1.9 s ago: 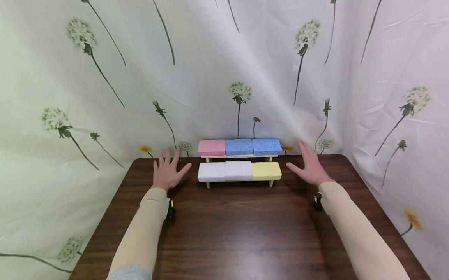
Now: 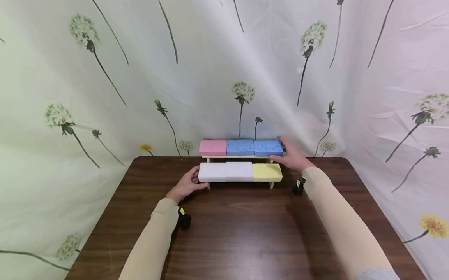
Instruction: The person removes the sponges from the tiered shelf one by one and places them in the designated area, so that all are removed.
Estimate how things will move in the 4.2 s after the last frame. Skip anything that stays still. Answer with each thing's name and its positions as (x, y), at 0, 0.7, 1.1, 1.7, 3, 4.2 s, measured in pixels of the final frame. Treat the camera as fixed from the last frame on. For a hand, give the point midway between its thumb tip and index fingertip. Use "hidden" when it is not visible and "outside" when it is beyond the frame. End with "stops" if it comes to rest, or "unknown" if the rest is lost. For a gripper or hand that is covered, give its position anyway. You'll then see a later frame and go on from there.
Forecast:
blue sponge: (269, 147) (269, 147) (271, 147) (278, 149) (296, 155) (301, 164)
right hand: (265, 146) (267, 147) (269, 147) (277, 148) (294, 154) (299, 164)

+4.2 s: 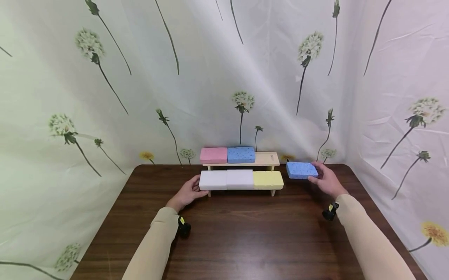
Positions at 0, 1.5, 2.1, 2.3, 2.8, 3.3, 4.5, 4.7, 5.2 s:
blue sponge: (302, 170) (297, 188) stops
right hand: (300, 170) (294, 185) (294, 186) (294, 185) (294, 182) (289, 171) (261, 157) (257, 156) (250, 154)

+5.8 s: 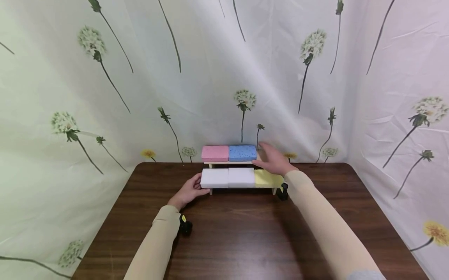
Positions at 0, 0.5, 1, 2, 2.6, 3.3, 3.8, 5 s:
blue sponge: (243, 153) (243, 153) (243, 153) (244, 153) (248, 153) (256, 153) (264, 154) (290, 158)
right hand: (246, 152) (244, 151) (243, 151) (243, 152) (248, 152) (255, 152) (262, 154) (289, 158)

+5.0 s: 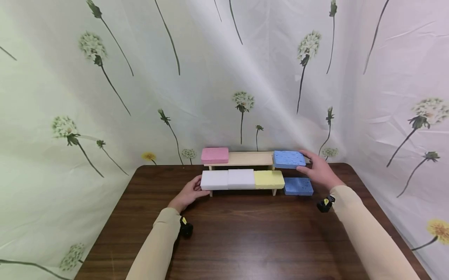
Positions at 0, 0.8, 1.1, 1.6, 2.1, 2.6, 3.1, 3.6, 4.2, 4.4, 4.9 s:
blue sponge: (290, 159) (305, 162) (310, 164) (318, 170) (322, 176) (329, 179) (332, 183) (330, 184) stops
right hand: (288, 159) (305, 163) (309, 165) (317, 171) (322, 176) (328, 179) (331, 184) (328, 185) stops

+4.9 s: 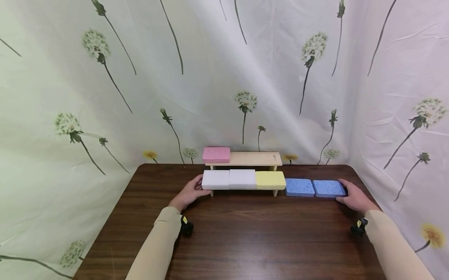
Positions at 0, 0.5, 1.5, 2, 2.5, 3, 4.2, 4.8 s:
right hand: (329, 189) (325, 182) (290, 163) (269, 158) (252, 155) (239, 156) (226, 155) (220, 155)

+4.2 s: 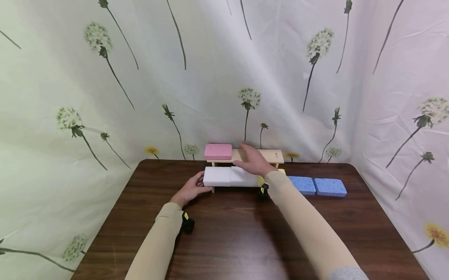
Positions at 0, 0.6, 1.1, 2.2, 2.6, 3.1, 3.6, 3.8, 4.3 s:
pink sponge: (218, 152) (218, 152) (218, 151) (219, 150) (221, 149) (226, 150) (232, 152) (235, 153) (243, 154)
right hand: (228, 153) (222, 152) (217, 153) (218, 151) (221, 149) (226, 150) (232, 153) (235, 153) (243, 155)

